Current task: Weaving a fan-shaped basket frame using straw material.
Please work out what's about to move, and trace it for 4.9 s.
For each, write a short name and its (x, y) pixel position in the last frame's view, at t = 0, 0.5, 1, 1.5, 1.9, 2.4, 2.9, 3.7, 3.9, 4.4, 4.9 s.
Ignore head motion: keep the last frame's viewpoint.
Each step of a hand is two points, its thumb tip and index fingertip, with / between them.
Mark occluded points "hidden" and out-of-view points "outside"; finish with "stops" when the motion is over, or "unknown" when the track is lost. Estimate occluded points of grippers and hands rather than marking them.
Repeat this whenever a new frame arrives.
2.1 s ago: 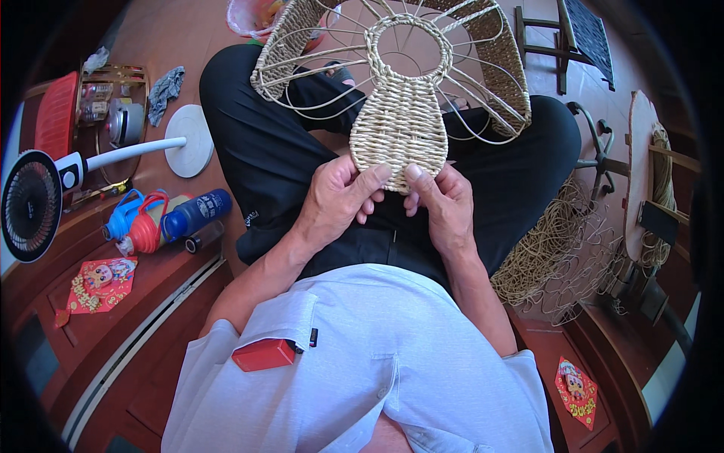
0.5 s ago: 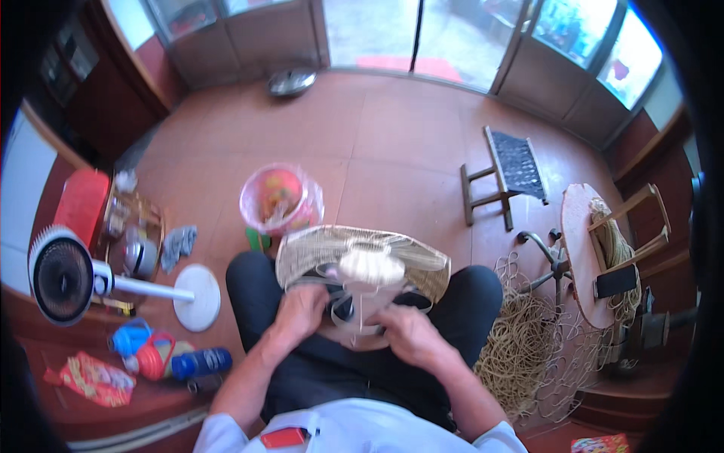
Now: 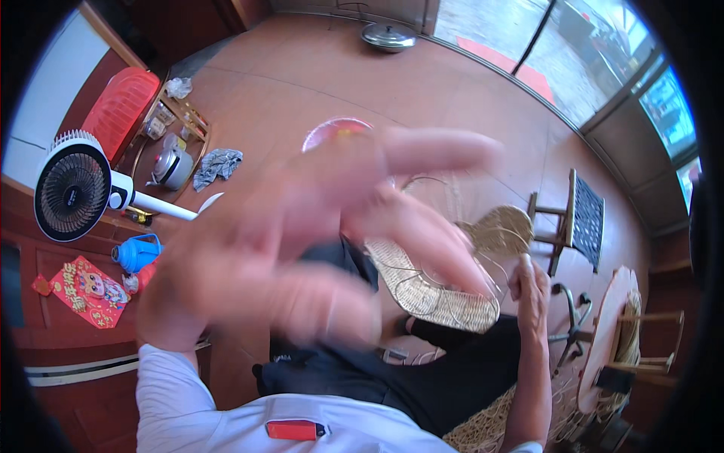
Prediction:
fan-shaped woven basket frame: (450, 251) (547, 239) (546, 233) (524, 229) (522, 231) (523, 240) (526, 234) (490, 224) (460, 242) (453, 237) (442, 233)
left hand: (373, 307)/(436, 181) (359, 234)/(403, 180) (360, 186)/(392, 162) (371, 211)/(398, 190) (395, 252)/(425, 231) (506, 261)/(502, 267) (467, 167)/(468, 147) (471, 201)/(484, 170) (473, 218)/(468, 196) (441, 215)/(429, 206) (406, 218)/(393, 219)
right hand: (526, 257)/(517, 281) (576, 244)/(561, 258) (584, 251)/(575, 261) (574, 250)/(561, 257) (573, 248)/(561, 257) (580, 251)/(567, 259) (574, 243)/(560, 254) (521, 242)/(514, 266) (497, 248)/(494, 268) (502, 248)/(501, 270) (473, 279)/(481, 270)

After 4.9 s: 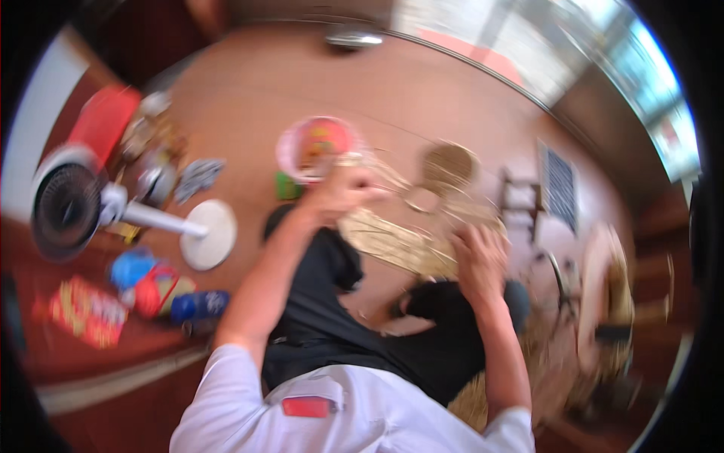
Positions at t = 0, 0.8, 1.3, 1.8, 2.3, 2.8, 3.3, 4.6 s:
fan-shaped woven basket frame: (419, 208) (396, 243) (390, 252) (396, 244) (369, 222) (364, 207) (413, 253) (413, 253)
long straw cord: hidden hidden hidden hidden hidden hidden (512, 365) (424, 389)
left hand: (383, 196)/(371, 199) (354, 181)/(350, 182) (354, 192)/(351, 193) (361, 176)/(359, 177) (301, 125)/(309, 129) (311, 108)/(317, 115) (438, 273)/(441, 248) (168, 167)/(171, 166)
right hand: (453, 245)/(458, 236) (478, 243)/(485, 242) (481, 254)/(480, 240) (490, 245)/(490, 230) (486, 366)/(481, 366) (457, 388)/(456, 388) (507, 362)/(500, 358) (536, 389)/(536, 389)

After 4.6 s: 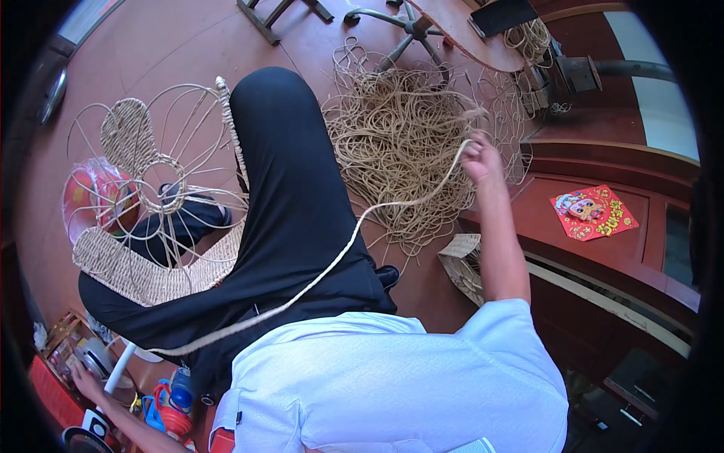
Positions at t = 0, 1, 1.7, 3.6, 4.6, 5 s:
long straw cord: (337, 260) (284, 220) (224, 315) (214, 340) (169, 349) (174, 340)
left hand: (73, 359)/(74, 353) (180, 292)/(195, 287) (84, 356)/(76, 349) (158, 195)/(155, 204) (165, 170)/(151, 156) (166, 167)/(147, 161)
right hand: (477, 132)/(476, 132) (465, 132)/(461, 133) (360, 145)/(338, 153) (160, 165)/(163, 159) (167, 157)/(165, 153) (170, 135)/(174, 136)

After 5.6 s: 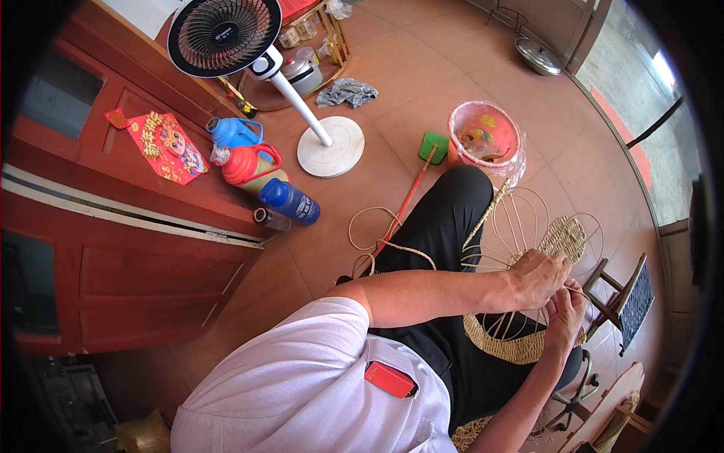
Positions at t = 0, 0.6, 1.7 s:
long straw cord: (379, 241) (380, 240) (454, 182)
left hand: (546, 292)/(554, 270) (553, 291)/(561, 281) (526, 293)/(545, 277)
right hand: (564, 281)/(565, 280) (567, 281)/(567, 276) (550, 286)/(541, 284)

